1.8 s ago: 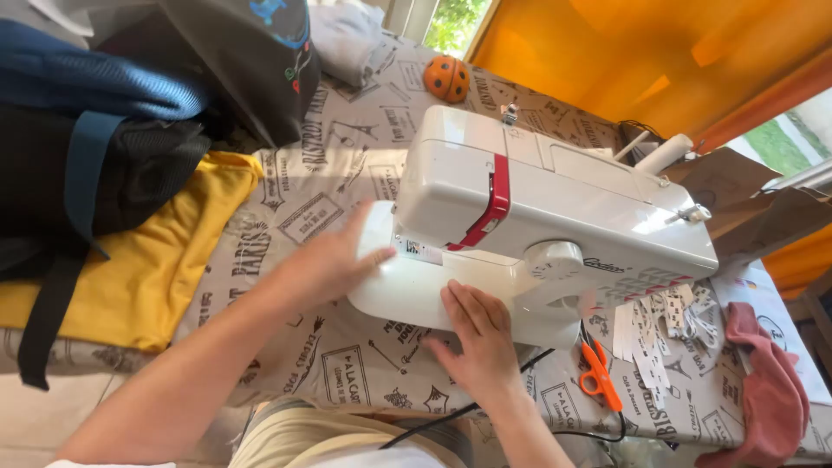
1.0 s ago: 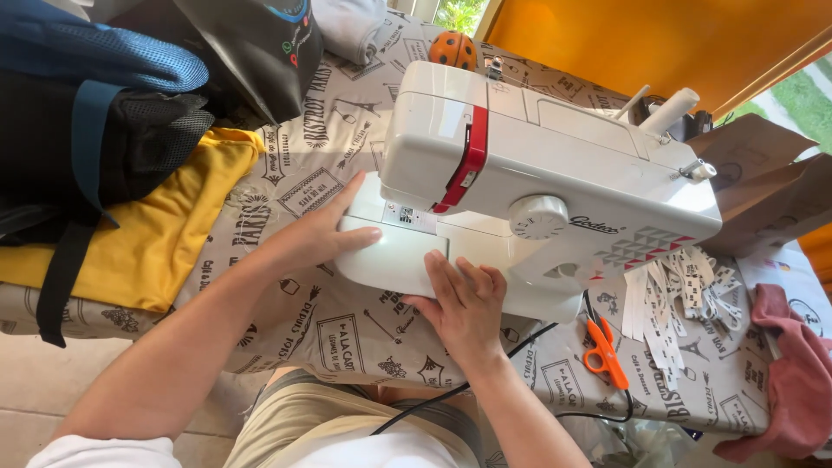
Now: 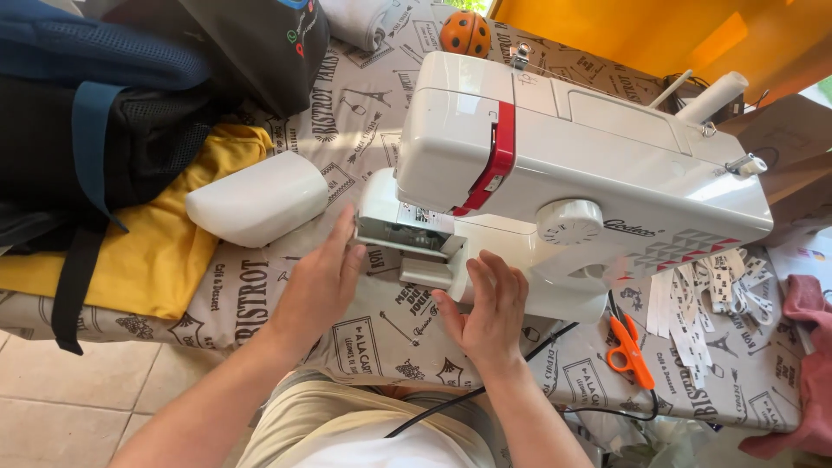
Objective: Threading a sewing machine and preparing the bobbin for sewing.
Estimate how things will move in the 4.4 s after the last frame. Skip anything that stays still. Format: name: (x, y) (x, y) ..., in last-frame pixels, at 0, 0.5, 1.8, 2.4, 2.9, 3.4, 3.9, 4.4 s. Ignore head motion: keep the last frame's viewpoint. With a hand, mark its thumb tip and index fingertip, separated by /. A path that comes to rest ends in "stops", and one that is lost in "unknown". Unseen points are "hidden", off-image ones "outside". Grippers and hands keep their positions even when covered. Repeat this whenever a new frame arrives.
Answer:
white hinged bobbin door: (402, 246) (418, 266) (409, 241) stops
metal bobbin case: hidden hidden (381, 297) (392, 293) stops
left hand: (357, 251)/(348, 207) (396, 256)/(408, 237) (372, 311)/(370, 306) (381, 291)/(381, 291) (395, 197)/(394, 185) (387, 212)/(381, 202) (354, 117)/(354, 117) (344, 150)/(336, 110)
right hand: (435, 294)/(471, 261) (439, 294)/(472, 262) (452, 287)/(471, 265) stops

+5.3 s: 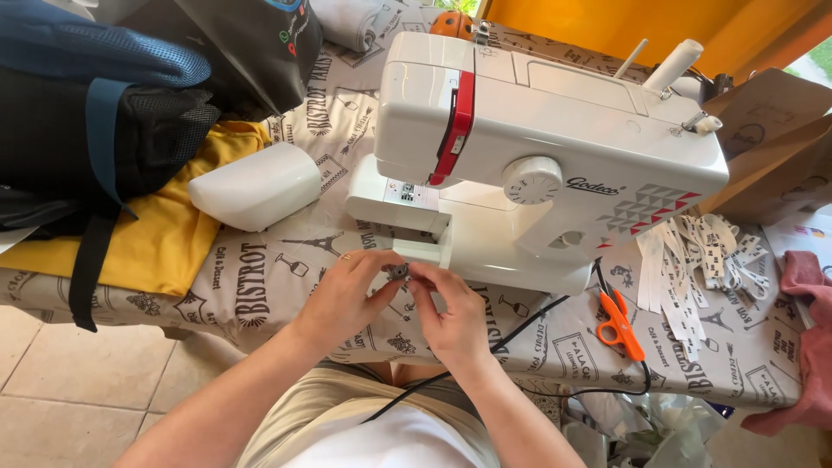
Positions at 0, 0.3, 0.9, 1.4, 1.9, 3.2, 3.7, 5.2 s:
metal bobbin case: (398, 272) (399, 274) (407, 278) (412, 281) (416, 280) (407, 277) (399, 272) (376, 263)
left hand: (394, 280)/(402, 258) (397, 281)/(406, 262) (403, 282)/(425, 269) (412, 284)/(424, 267) (418, 286)/(430, 267) (401, 282)/(410, 268) (395, 271)/(396, 262) (359, 258)/(352, 274)
right hand: (414, 283)/(412, 264) (415, 284)/(412, 265) (413, 282)/(421, 262) (425, 285)/(419, 273) (430, 278)/(422, 267) (421, 277)/(422, 278) (408, 274)/(405, 264) (380, 278)/(381, 254)

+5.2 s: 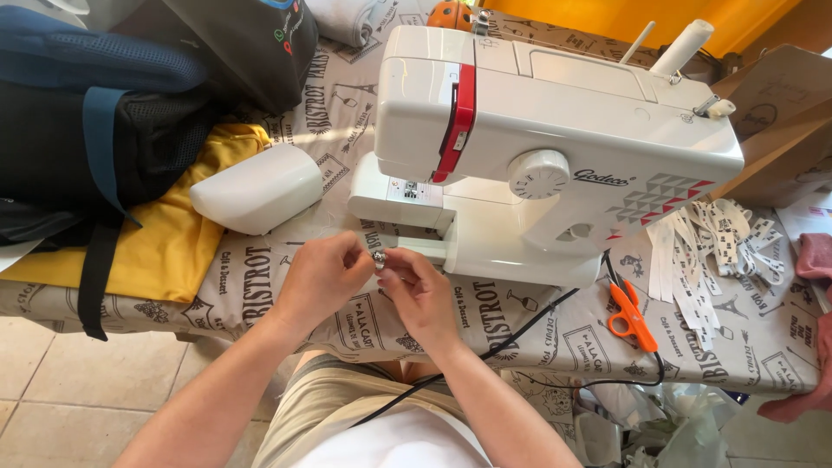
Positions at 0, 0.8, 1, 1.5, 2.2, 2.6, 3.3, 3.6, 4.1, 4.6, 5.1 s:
metal bobbin case: (380, 260) (361, 261) (361, 253) (365, 263) (367, 257) (378, 269) (365, 260) (368, 258) (372, 264) (372, 260) (362, 248)
left hand: (362, 256)/(356, 273) (353, 258)/(346, 260) (353, 250)/(349, 249) (358, 258)/(354, 262) (355, 254)/(358, 254) (369, 270)/(379, 268) (360, 260)/(357, 259) (363, 251)/(359, 255) (365, 253)/(361, 262) (356, 251)/(353, 259) (352, 239)/(353, 247)
right hand: (384, 275)/(384, 251) (404, 268)/(407, 265) (404, 269)/(406, 266) (391, 270)/(390, 243) (371, 279)/(379, 250) (372, 279)/(375, 258) (383, 268)/(387, 250) (380, 270)/(374, 272) (378, 267)/(375, 272) (385, 274)/(378, 290) (400, 257)/(398, 260)

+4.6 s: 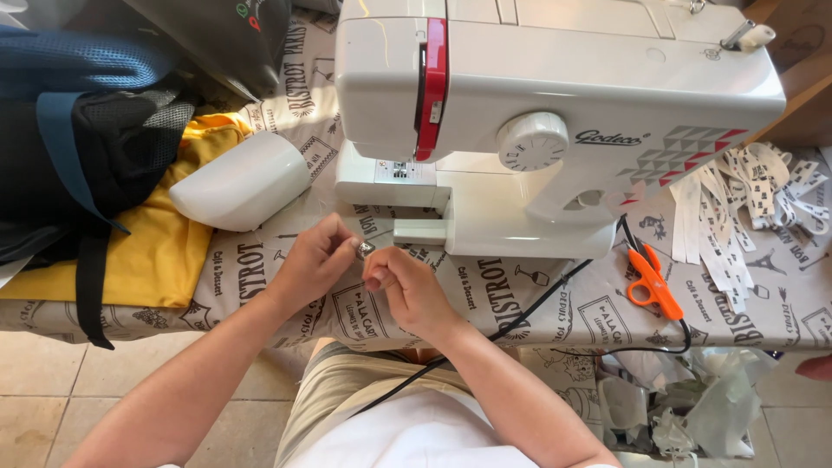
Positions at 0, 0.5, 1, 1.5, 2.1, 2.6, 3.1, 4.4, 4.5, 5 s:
metal bobbin case: (365, 250) (355, 236) (359, 238) (370, 248) (355, 234) (353, 236) (345, 241) (352, 241) (353, 243) (351, 234)
orange thread snips: (651, 282) (651, 282) (651, 282) (651, 282) (651, 282) (651, 282) (680, 287) (393, 266) (394, 266) (384, 261)
right hand: (377, 265)/(372, 282) (393, 245)/(392, 247) (367, 267)/(364, 248) (377, 259)/(375, 262) (375, 256)/(385, 250) (665, 270)/(684, 266) (685, 309)/(703, 297) (380, 270)/(391, 242) (381, 271)/(395, 242) (376, 261)/(375, 243)

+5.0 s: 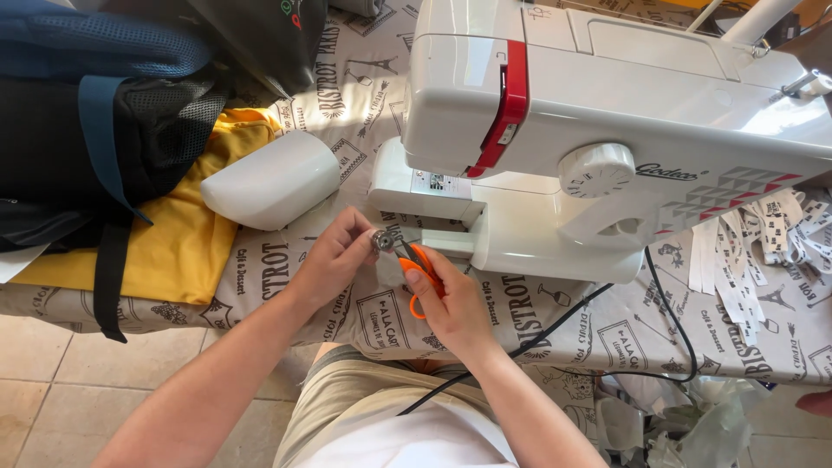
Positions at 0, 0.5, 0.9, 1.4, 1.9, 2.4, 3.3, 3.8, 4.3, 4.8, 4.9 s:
orange thread snips: (417, 270) (414, 267) (413, 266) (424, 264) (427, 262) (411, 262) (440, 296) stops
clear plastic bobbin: hidden hidden hidden hidden hidden hidden (609, 265) (520, 290) (457, 307) (469, 296) (468, 290)
left hand: (373, 231)/(375, 240) (379, 236)/(384, 228) (373, 242)/(388, 231) (372, 242)/(395, 228) (375, 237)/(389, 230) (370, 239)/(392, 236) (344, 222)/(351, 224) (437, 282)/(463, 270) (436, 292)/(461, 294) (467, 296)/(478, 279) (460, 290)/(474, 273)
right hand: (411, 270)/(408, 251) (407, 267)/(404, 249) (407, 272)/(408, 245) (404, 270)/(414, 258) (421, 276)/(439, 220) (396, 266)/(413, 231) (617, 277)/(614, 249) (477, 311)/(469, 291) (504, 294)/(482, 266) (497, 278)/(462, 253) (511, 270)/(486, 254)

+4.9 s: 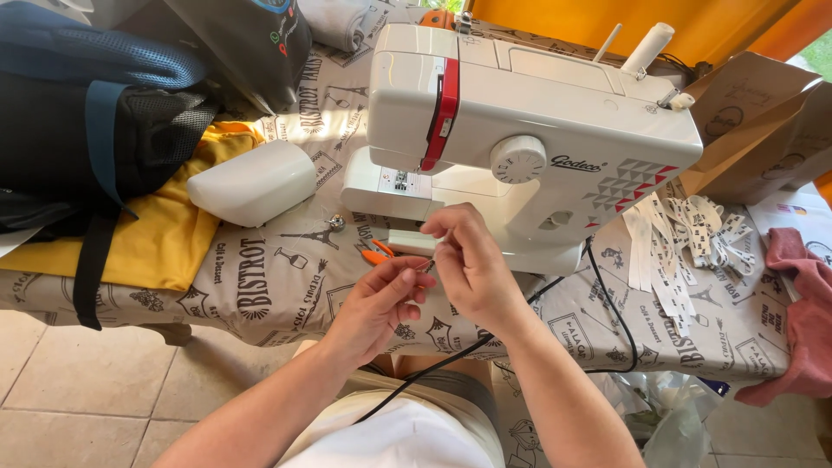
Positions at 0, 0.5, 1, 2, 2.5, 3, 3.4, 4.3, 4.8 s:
clear plastic bobbin: (421, 274) (408, 281) (399, 271) (403, 310) (406, 281) hidden hidden hidden hidden
strand of white thread: hidden (423, 275) (422, 277) (426, 285) (439, 248) (441, 239) (469, 219) outside hidden
left hand: (413, 272)/(427, 261) (411, 293)/(412, 267) (393, 276)/(398, 257) (402, 285)/(411, 286) (391, 272)/(406, 279) (427, 278)/(437, 278) (404, 274)/(413, 265) (362, 288)/(383, 292) unknown
right hand: (450, 244)/(426, 227) (431, 276)/(431, 276) (444, 281)/(439, 284) (447, 261)/(446, 268) (464, 213)/(466, 218) (455, 200)/(454, 205) (514, 158)/(519, 166) outside (751, 462)/(748, 460)

